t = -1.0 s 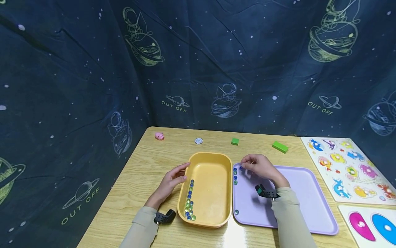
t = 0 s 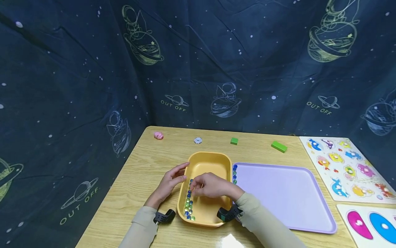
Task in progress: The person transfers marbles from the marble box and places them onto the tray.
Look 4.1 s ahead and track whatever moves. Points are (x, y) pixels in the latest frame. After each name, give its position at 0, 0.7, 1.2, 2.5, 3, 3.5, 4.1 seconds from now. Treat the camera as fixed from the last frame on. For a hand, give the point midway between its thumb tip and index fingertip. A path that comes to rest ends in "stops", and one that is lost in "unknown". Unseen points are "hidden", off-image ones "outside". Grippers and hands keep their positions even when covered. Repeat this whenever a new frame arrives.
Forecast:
green glass marble: hidden hidden (191, 217) (212, 176) (237, 163) (243, 170) (242, 174)
right hand: (187, 191) (185, 210) (187, 216) (206, 177) (231, 163) (236, 169) (236, 173)

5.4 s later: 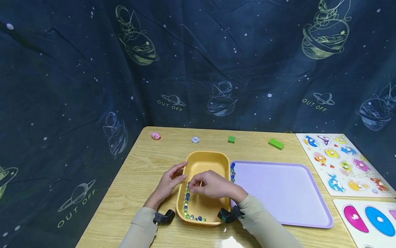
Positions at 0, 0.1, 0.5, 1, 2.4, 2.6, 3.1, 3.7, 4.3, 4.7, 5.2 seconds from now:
green glass marble: hidden hidden hidden (186, 213) (206, 179) (218, 168) (240, 164) (241, 171) (239, 173) (237, 174) (235, 176)
right hand: (186, 189) (183, 194) (180, 205) (183, 213) (200, 178) (212, 167) (233, 164) (235, 170) (219, 165) (196, 183) (184, 206)

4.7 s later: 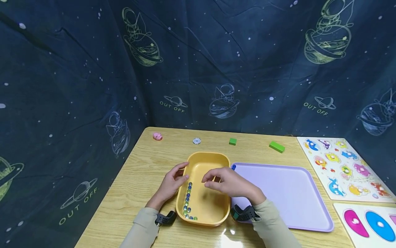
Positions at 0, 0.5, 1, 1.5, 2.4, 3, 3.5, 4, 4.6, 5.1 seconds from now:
blue glass marble: hidden hidden hidden (191, 217) (225, 166) (245, 169) (243, 173) (240, 172) (237, 170) (237, 170)
right hand: (198, 183) (185, 206) (186, 214) (187, 215) (217, 167) (238, 169) (237, 172) (216, 171) (184, 202) (186, 208)

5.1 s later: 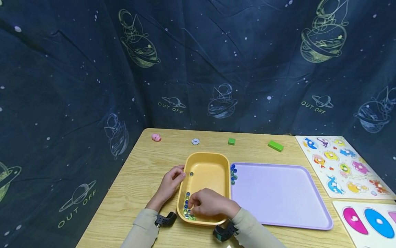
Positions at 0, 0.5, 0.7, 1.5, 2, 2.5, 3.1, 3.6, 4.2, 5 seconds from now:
dark glass marble: hidden (188, 218) (187, 217) (205, 190) (243, 168) (245, 175) hidden hidden hidden hidden
right hand: (185, 208) (184, 216) (183, 217) (199, 189) (235, 168) (238, 174) (231, 167) (190, 193) (181, 213) (184, 213)

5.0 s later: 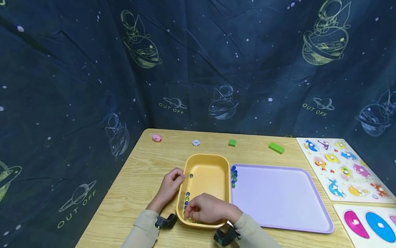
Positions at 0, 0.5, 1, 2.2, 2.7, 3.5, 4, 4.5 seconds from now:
green glass marble: (188, 218) (201, 196) (233, 170) (245, 175) hidden hidden hidden hidden
right hand: (184, 215) (196, 194) (228, 169) (241, 173) (226, 165) (185, 203) (188, 213) (188, 216)

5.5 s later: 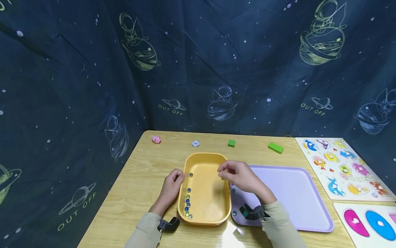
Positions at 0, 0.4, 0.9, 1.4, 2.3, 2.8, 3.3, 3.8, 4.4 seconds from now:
green glass marble: (218, 173) (243, 169) (244, 175) (241, 175) hidden hidden hidden hidden hidden
clear greenish glass marble: hidden hidden hidden (189, 217) (189, 217) (189, 217) (191, 216) (190, 217) (198, 196)
right hand: (213, 174) (236, 169) (238, 175) (236, 169) (187, 197) (186, 202) (187, 213) (189, 215) (193, 194)

